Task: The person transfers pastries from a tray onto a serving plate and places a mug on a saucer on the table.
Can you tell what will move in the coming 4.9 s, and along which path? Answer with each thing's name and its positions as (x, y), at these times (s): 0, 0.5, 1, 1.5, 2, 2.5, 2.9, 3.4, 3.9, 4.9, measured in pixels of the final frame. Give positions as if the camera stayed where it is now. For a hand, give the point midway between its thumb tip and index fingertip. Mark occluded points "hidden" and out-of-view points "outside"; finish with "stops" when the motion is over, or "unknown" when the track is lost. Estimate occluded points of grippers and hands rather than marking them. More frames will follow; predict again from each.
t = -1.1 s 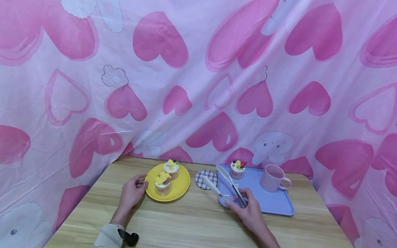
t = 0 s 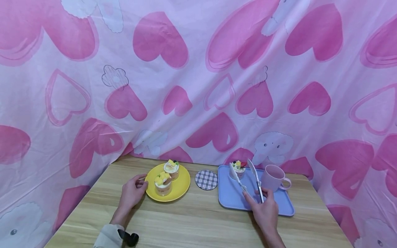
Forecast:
metal tongs with white tips: (252, 189) (250, 192) (250, 192) (250, 192) (250, 192) (249, 192) (247, 192) (244, 191) (238, 192) (227, 194)
cupcake topped with a strawberry: (237, 169) (237, 169) (237, 169) (237, 170) (237, 170) (235, 169) (234, 169) (229, 169) (223, 168) (211, 171)
right hand: (254, 193) (253, 195) (253, 195) (252, 195) (252, 195) (251, 194) (250, 194) (246, 194) (241, 194) (229, 197)

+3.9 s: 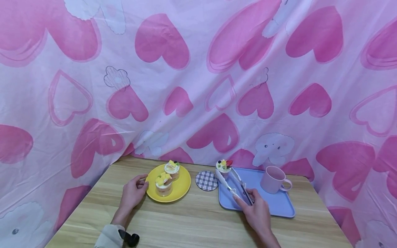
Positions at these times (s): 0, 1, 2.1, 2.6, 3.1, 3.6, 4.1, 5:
metal tongs with white tips: (239, 193) (227, 194) (211, 198) (207, 199) (204, 198) (200, 196) stops
cupcake topped with a strawberry: (223, 169) (211, 172) (194, 178) (187, 180) (183, 179) (181, 179) (179, 180) (177, 181)
right hand: (241, 195) (229, 198) (215, 204) (209, 204) (206, 203) (202, 202) (200, 202) (202, 205)

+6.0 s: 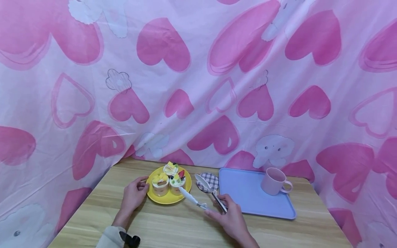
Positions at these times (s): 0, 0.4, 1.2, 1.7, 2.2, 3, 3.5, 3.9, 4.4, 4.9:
metal tongs with white tips: (208, 201) (216, 201) (232, 202) (245, 205) (260, 208) (270, 214) (270, 216) (270, 217) (269, 220) (269, 220)
left hand: (147, 182) (147, 182) (146, 182) (147, 182) (147, 182) (147, 181) (146, 182) (144, 177) (163, 171) (196, 185)
right hand: (212, 207) (218, 206) (236, 205) (248, 207) (265, 212) (276, 219) (275, 223) (276, 222) (287, 208) (296, 191)

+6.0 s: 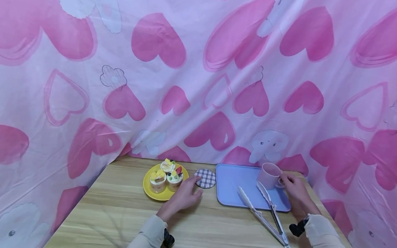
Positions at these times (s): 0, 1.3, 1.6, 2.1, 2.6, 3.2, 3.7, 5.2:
pink mug: (269, 176) (269, 176) (269, 175) (266, 168) (256, 163) (240, 160) (229, 159) (208, 167)
right hand: (282, 177) (281, 177) (282, 177) (279, 170) (270, 165) (253, 161) (242, 159) (221, 167)

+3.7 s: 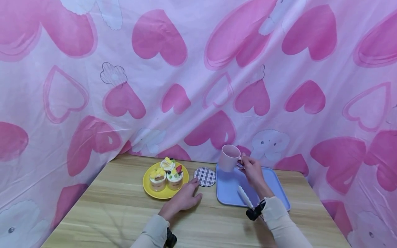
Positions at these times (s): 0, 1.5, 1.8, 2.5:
pink mug: (229, 158) (208, 166) (207, 167) (206, 168)
right hand: (242, 158) (221, 166) (220, 167) (218, 167)

